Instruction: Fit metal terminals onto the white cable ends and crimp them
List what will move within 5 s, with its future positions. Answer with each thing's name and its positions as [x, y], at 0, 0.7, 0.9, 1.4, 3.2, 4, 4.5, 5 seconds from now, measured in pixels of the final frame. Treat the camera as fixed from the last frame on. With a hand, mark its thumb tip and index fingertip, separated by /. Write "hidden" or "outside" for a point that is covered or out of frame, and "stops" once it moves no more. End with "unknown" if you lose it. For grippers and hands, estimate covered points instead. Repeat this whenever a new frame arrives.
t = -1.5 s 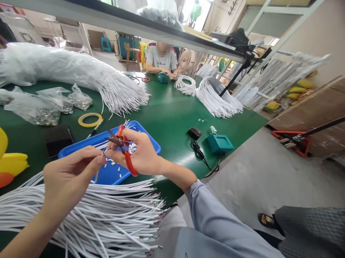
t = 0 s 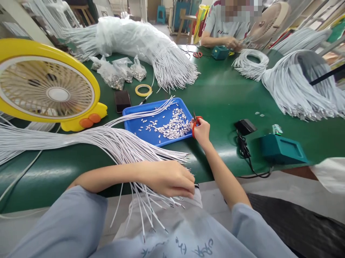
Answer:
red-handled scissors: [195, 123] [191, 124] [192, 125] [194, 123] [199, 123] [190, 104] stops
white cable: hidden [152, 116] [151, 115] [161, 107] hidden [159, 111] stops
left hand: [192, 197]/[190, 199] [151, 119]/[148, 120] [149, 119]/[145, 120] [161, 112]/[158, 113] unknown
right hand: [192, 123]/[191, 121] [188, 123]/[189, 124] [188, 126]/[188, 125] [191, 125]/[191, 124] [192, 112]/[190, 112] [162, 112]/[170, 114] [161, 109]/[169, 110] [162, 108]/[171, 110]

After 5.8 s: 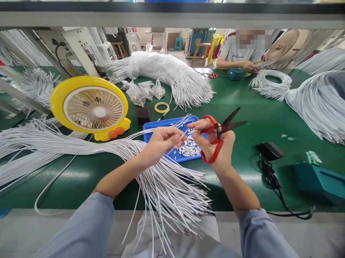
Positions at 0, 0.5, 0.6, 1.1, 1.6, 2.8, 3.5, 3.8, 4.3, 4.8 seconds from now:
red-handled scissors: [218, 130] [223, 132] [224, 130] [214, 134] [211, 132] [192, 130] [190, 132] [189, 132] [207, 126] [214, 129]
white cable: [182, 135] [186, 134] [185, 134] [183, 135] [183, 135] [178, 128] [176, 130] [175, 130] [171, 123] [184, 135]
left hand: [185, 134]/[186, 140] [187, 135]/[188, 139] [187, 135]/[187, 138] [188, 140]/[183, 140] [189, 137]/[184, 138] [178, 129]/[183, 129] [179, 130]/[181, 132] [177, 129]/[181, 131] [175, 125]/[174, 126] [190, 141]/[186, 139]
right hand: [192, 131]/[194, 131] [194, 132]/[198, 133] [196, 130]/[199, 132] [185, 137]/[190, 134] [184, 134]/[190, 133] [187, 135]/[198, 136] [183, 139]/[195, 139] [181, 140]/[193, 139] [191, 128]/[199, 131] [190, 131]/[196, 133]

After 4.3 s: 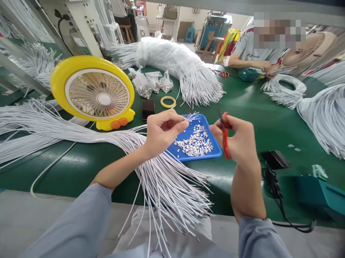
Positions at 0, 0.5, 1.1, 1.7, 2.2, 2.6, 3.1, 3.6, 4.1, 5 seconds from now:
red-handled scissors: [225, 129] [238, 134] [235, 133] [243, 136] [228, 137] [226, 129] [217, 143] [220, 143] [225, 143] [230, 147]
white cable: [187, 122] [199, 137] [199, 135] [199, 135] [198, 135] [200, 148] [216, 192] [216, 204] hidden hidden
left hand: [191, 125]/[190, 125] [206, 144]/[200, 141] [204, 138]/[202, 140] [207, 143]/[196, 140] [208, 142]/[194, 137] [208, 150]/[201, 151] [217, 199]/[217, 197] [213, 208]/[220, 208] [193, 150]/[196, 148] [193, 136]/[191, 138]
right hand: [205, 129]/[214, 134] [207, 133]/[215, 136] [201, 135]/[212, 136] [211, 131]/[209, 131] [202, 134]/[205, 133] [207, 127]/[209, 127] [212, 137]/[213, 140] [217, 140]/[216, 140] [221, 140]/[219, 140] [226, 141]/[224, 140]

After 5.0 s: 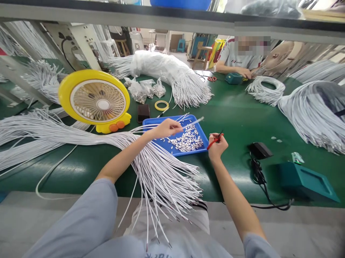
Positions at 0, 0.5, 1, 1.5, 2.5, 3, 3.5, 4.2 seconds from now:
red-handled scissors: [216, 140] [207, 114] [209, 115] [201, 121] [207, 118] [203, 121] [206, 120] [187, 122]
white cable: [184, 127] [175, 126] [182, 123] [177, 118] [182, 123] [182, 125] [182, 123] [175, 116]
left hand: [182, 131]/[181, 134] [177, 130]/[182, 131] [185, 126]/[185, 128] [180, 119]/[181, 121] [185, 126]/[183, 127] [186, 128]/[182, 128] [186, 125]/[185, 127] [176, 118]/[179, 118]
right hand: [212, 135]/[211, 135] [190, 119]/[188, 118] [186, 121]/[191, 120] [184, 122]/[188, 124] [187, 121]/[188, 121] [183, 125]/[187, 123] [186, 123]/[189, 122] [181, 128]/[191, 127]

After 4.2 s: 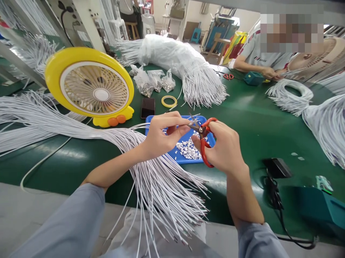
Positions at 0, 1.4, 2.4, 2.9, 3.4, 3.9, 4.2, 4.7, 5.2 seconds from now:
red-handled scissors: [203, 131] [246, 125] [234, 131] [235, 133] [229, 133] [219, 138] [220, 140] [221, 141] [223, 141]
white cable: [189, 124] [195, 131] [198, 140] [197, 134] [197, 134] [212, 192] [211, 204] hidden hidden
left hand: [190, 127]/[195, 127] [201, 134]/[197, 137] [208, 142]/[199, 149] [206, 140]/[194, 138] [205, 137]/[196, 138] [216, 192]/[208, 194] [212, 205]/[207, 209] [187, 146]/[187, 146] [170, 130]/[169, 125]
right hand: [193, 137]/[207, 139] [214, 125]/[220, 128] [202, 134]/[211, 137] [202, 133]/[205, 133] [200, 133]/[202, 132] [208, 136]/[208, 134] [212, 135]/[213, 138] [214, 136]/[214, 138] [216, 135]/[215, 137]

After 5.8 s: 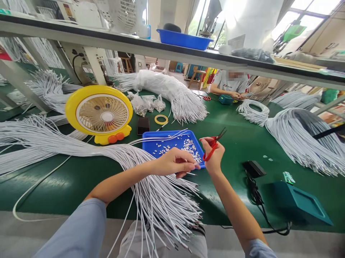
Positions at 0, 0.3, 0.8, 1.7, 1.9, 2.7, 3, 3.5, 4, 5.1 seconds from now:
red-handled scissors: [214, 143] [219, 142] [210, 141] [210, 141] [208, 141] [205, 139] [196, 138] [189, 141] [188, 141] [211, 145]
white cable: [191, 168] [187, 145] [187, 146] [186, 146] [185, 145] [183, 142] [178, 136] [178, 137] [178, 137] [186, 146]
left hand: [196, 165]/[197, 169] [190, 148]/[188, 152] [190, 148]/[188, 150] [190, 145]/[188, 152] [190, 145]/[187, 152] [189, 143]/[186, 148] [180, 137]/[183, 139] [180, 137]/[184, 139] [180, 139]/[185, 141] [187, 148]/[188, 153]
right hand: [202, 139]/[201, 141] [199, 142]/[196, 141] [190, 144]/[194, 144] [189, 143]/[189, 143] [188, 143]/[189, 143] [188, 140]/[189, 141] [185, 142]/[192, 142] [180, 145]/[190, 145] [180, 146]/[189, 146] [189, 146]/[194, 147]

